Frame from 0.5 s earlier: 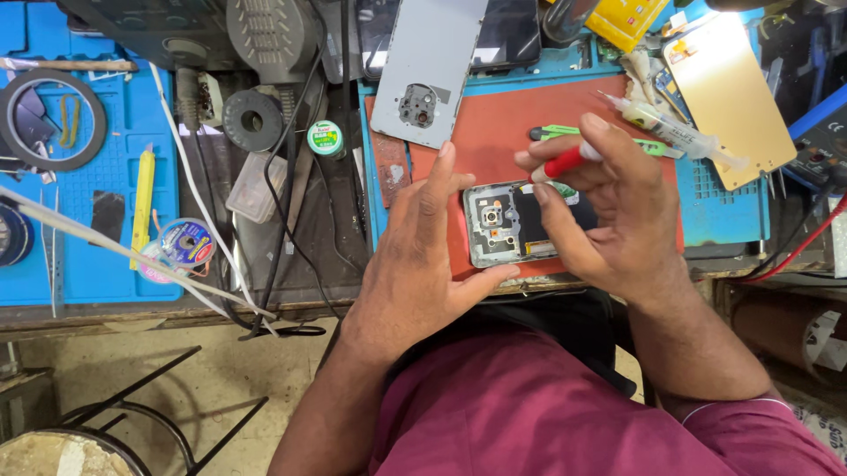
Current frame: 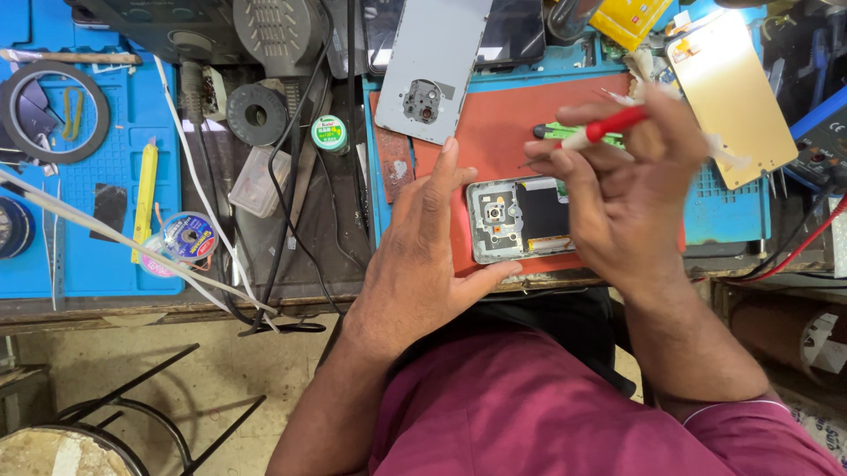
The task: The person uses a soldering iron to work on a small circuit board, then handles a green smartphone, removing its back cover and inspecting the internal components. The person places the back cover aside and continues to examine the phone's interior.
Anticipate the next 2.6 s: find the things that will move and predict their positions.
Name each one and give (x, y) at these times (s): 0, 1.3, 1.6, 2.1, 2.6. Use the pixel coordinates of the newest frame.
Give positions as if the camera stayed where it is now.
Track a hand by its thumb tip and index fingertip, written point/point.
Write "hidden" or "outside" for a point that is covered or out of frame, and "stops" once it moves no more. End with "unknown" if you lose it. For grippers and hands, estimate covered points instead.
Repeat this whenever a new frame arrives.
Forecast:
red and white screwdriver: (602, 130) (683, 246) (673, 248) stops
gray phone back cover: (434, 58) (434, 58) (457, 39) (475, 47) (491, 34)
left hand: (513, 275)/(447, 140) (491, 204)/(460, 125) (448, 132)/(430, 75) (529, 133)/(469, 43) (480, 129)/(458, 49)
right hand: (557, 152)/(616, 107) (630, 239)/(745, 219) (619, 237)/(725, 214) (616, 241)/(716, 209) (618, 243)/(714, 206)

